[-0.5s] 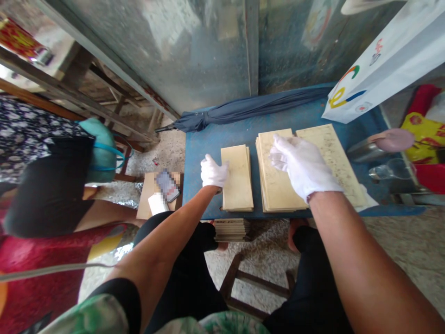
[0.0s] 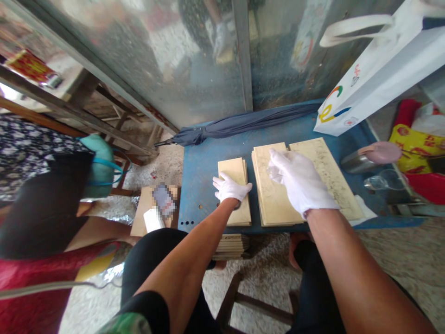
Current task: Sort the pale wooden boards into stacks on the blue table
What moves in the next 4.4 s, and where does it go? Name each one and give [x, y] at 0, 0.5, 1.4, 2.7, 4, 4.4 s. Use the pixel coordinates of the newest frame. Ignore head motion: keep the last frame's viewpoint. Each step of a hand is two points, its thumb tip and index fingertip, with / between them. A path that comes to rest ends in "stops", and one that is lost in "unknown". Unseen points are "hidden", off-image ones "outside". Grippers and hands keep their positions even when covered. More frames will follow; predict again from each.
left hand: [249, 186]/[221, 174] [250, 186]/[223, 172] [240, 267]/[229, 239] [241, 287]/[231, 257] [238, 293]/[234, 274] [236, 306]/[238, 294]
right hand: [268, 149]/[273, 162] [267, 150]/[271, 160] [270, 155]/[271, 163] [260, 168]/[265, 184] [260, 170]/[268, 185] [260, 175]/[270, 193]

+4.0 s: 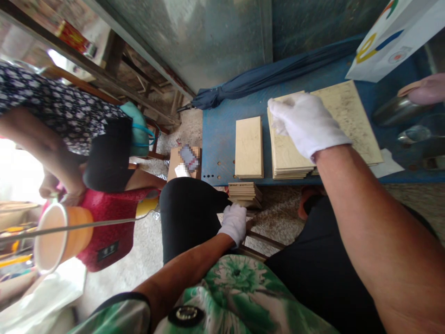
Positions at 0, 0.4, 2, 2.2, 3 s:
left hand: [246, 223]/[244, 212] [245, 232]/[247, 226] [209, 109]/[230, 121] [231, 130]/[242, 136] [224, 139]/[230, 147]
right hand: [266, 102]/[274, 118] [266, 107]/[275, 124] [255, 115]/[259, 129] [262, 113]/[266, 128] [246, 138]/[248, 150]

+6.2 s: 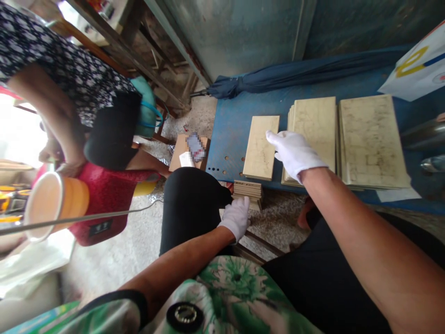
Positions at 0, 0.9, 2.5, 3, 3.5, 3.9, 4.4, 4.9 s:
pale wooden board: hidden hidden hidden [207, 145] [203, 129] [206, 134] [227, 135] [223, 137]

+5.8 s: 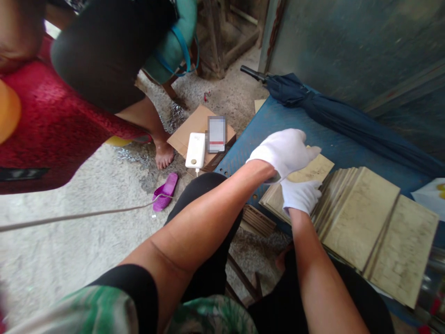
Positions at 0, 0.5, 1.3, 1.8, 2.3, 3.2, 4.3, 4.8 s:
pale wooden board: [299, 183] [297, 183] [272, 202] stops
right hand: [281, 177]/[322, 184] [280, 180]/[321, 186] [287, 228]/[285, 235] [255, 244]/[257, 231] [252, 242]/[256, 234] [249, 239]/[251, 239] unknown

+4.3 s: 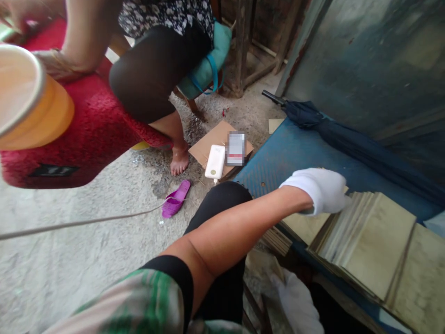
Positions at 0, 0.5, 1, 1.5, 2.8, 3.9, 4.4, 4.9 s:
pale wooden board: hidden [356, 259] [348, 250] [345, 218] [323, 208] [318, 203] stops
left hand: [354, 202]/[336, 196] [389, 247]/[348, 236] [389, 229]/[350, 226] [366, 188]/[343, 206] [370, 168]/[345, 174] [363, 157]/[341, 162] [366, 159]/[341, 163] [366, 161]/[342, 162]

